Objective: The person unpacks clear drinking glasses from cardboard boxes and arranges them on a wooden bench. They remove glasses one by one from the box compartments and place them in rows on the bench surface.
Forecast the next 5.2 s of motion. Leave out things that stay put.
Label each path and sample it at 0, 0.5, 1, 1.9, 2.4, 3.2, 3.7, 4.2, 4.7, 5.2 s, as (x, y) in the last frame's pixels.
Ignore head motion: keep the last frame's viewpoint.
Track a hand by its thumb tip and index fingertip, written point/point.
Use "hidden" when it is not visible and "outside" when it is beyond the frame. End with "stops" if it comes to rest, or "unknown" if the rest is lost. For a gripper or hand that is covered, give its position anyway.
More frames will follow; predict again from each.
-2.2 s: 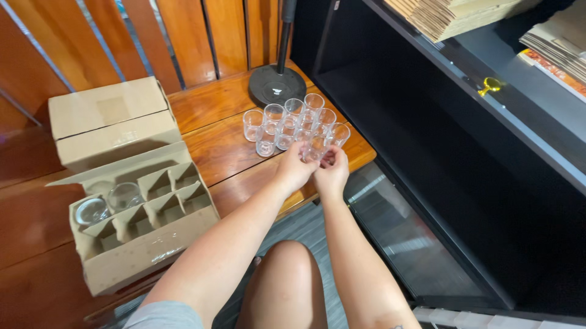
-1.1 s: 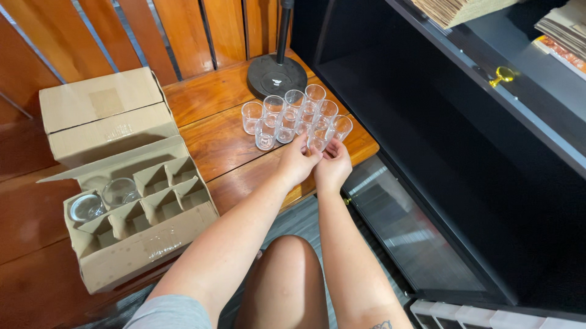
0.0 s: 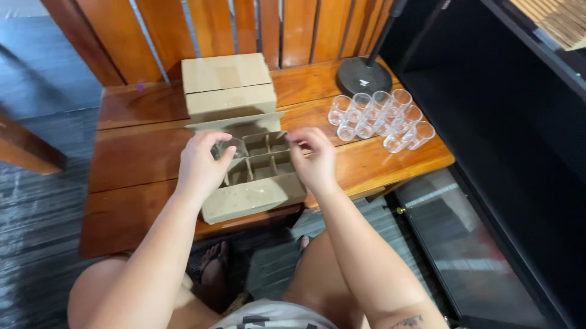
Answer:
right hand: (289, 140)/(285, 139) (245, 151)/(237, 132) (245, 154)/(241, 132) (242, 153)/(241, 134) stops

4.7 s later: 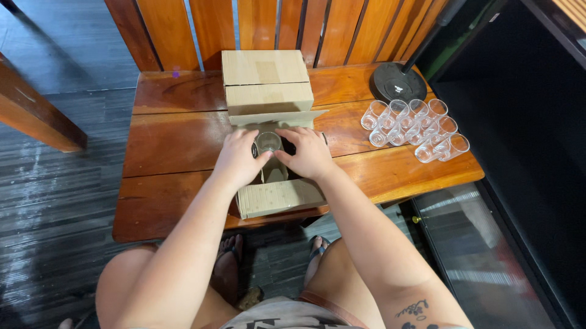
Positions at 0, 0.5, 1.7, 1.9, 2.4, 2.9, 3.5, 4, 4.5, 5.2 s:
clear drinking glass: (268, 143) (269, 142) (395, 146) (414, 152) stops
left hand: (270, 154)/(257, 133) (266, 152)/(258, 137) (401, 155)/(393, 131) (425, 161)/(415, 138) (421, 158)/(408, 145) (419, 153)/(404, 142) (419, 154)/(406, 142) (421, 194)/(411, 178) (313, 174)/(315, 164) (235, 155)/(234, 145)
right hand: (276, 153)/(277, 133) (275, 153)/(277, 131) (382, 164)/(411, 136) (401, 163)/(432, 143) (408, 161)/(434, 154) (411, 157)/(434, 152) (414, 156)/(433, 153) (413, 168)/(427, 163) (377, 145)/(383, 141) (258, 155)/(255, 141)

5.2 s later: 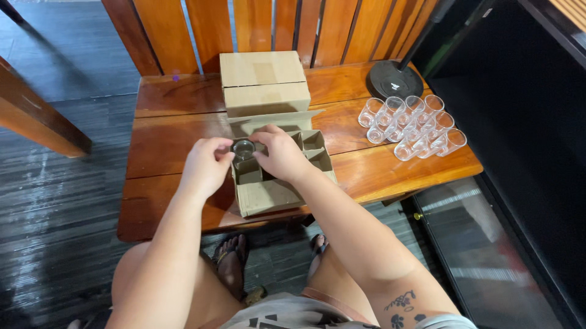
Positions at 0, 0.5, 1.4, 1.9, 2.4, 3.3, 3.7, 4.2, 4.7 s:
clear drinking glass: (243, 150) (244, 149) (244, 149) (244, 148) (243, 149) (245, 149) (244, 148) (250, 137) (285, 137)
left hand: (232, 155)/(231, 144) (238, 161)/(236, 143) (239, 160)/(238, 144) (239, 159)/(237, 144) (238, 160)/(236, 145) (236, 161)/(235, 144) (235, 161)/(235, 145) (237, 148)/(237, 132) (280, 140)/(262, 135)
right hand: (255, 154)/(251, 140) (250, 158)/(249, 141) (251, 158)/(250, 140) (251, 159)/(250, 140) (251, 158)/(250, 140) (242, 160)/(251, 142) (242, 162)/(250, 146) (245, 151)/(249, 131) (277, 147)/(291, 128)

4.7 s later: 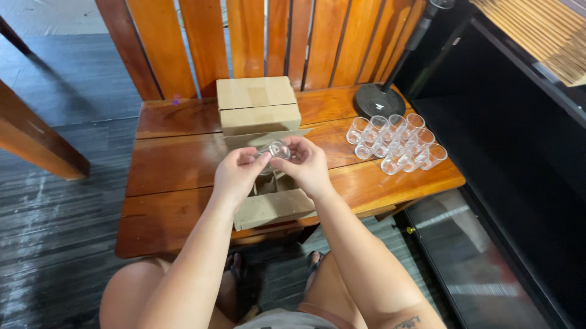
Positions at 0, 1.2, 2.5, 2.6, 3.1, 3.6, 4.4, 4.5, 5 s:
clear drinking glass: (276, 154) (372, 163) stops
left hand: (270, 155)/(254, 152) (381, 172)/(364, 157) (380, 171)/(364, 157) (382, 173)/(366, 157) (339, 177)/(322, 157) (252, 184)/(244, 175) (221, 165)/(206, 158) (217, 151)/(202, 142) (228, 148)/(227, 140)
right hand: (268, 163)/(281, 145) (369, 174)/(384, 166) (376, 170)/(385, 170) (378, 175)/(387, 175) (385, 186)/(390, 186) (354, 189)/(352, 189) (323, 159)/(330, 152) (312, 149)/(327, 132) (302, 143)/(305, 134)

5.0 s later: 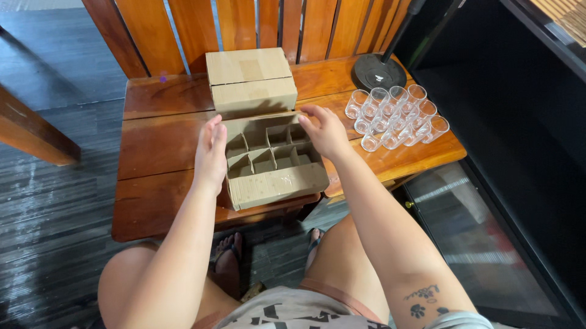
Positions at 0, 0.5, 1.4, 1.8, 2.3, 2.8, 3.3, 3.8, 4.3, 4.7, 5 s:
spotted cardboard box with dividers: (273, 161) (271, 160) (271, 162) (275, 158) (290, 167) (295, 169) (332, 167) (459, 119) (490, 67) (482, 61) (475, 63)
left hand: (221, 125)/(220, 117) (240, 169)/(238, 158) (235, 167)/(236, 173) (244, 161)/(224, 124) (270, 187)/(237, 155) (270, 197)/(248, 187) (306, 205)/(278, 189) (427, 143)/(399, 120) (456, 77)/(440, 61) (454, 57)/(445, 42) (447, 57)/(438, 43)
right hand: (299, 118)/(302, 109) (310, 159)/(304, 147) (300, 197)/(308, 155) (307, 188)/(312, 154) (293, 226)/(319, 199) (313, 221)/(330, 210) (348, 235)/(366, 219) (448, 190)/(473, 179) (484, 127)/(489, 113) (474, 110)/(476, 97) (468, 106)/(465, 96)

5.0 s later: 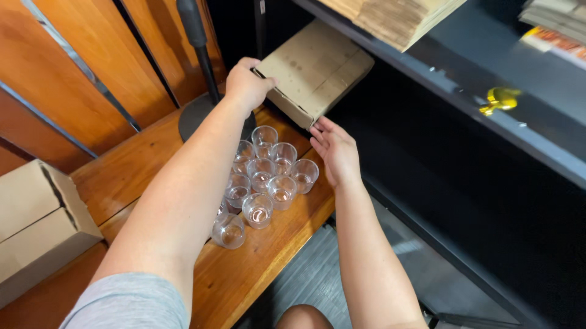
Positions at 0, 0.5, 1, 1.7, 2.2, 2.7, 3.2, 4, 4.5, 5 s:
spotted cardboard box with dividers: (314, 73) (313, 78) (312, 84) (313, 79) (313, 85) stops
taped cardboard box: (41, 228) (41, 228) (41, 228) (41, 228) (41, 228) (41, 228) (41, 228) (37, 228) (61, 277) (87, 317)
left hand: (276, 80)/(260, 64) (278, 83)/(263, 69) (287, 91)/(261, 71) (293, 90)/(279, 73) (252, 163)/(254, 142) outside outside outside outside outside
right hand: (325, 134)/(320, 119) (320, 129)/(316, 118) (320, 129)/(315, 118) (315, 129)/(314, 115) (349, 157)/(347, 138) (244, 231)/(237, 219) (102, 246)/(102, 228) (99, 276)/(95, 223) (139, 328)/(127, 276) outside/(154, 326)

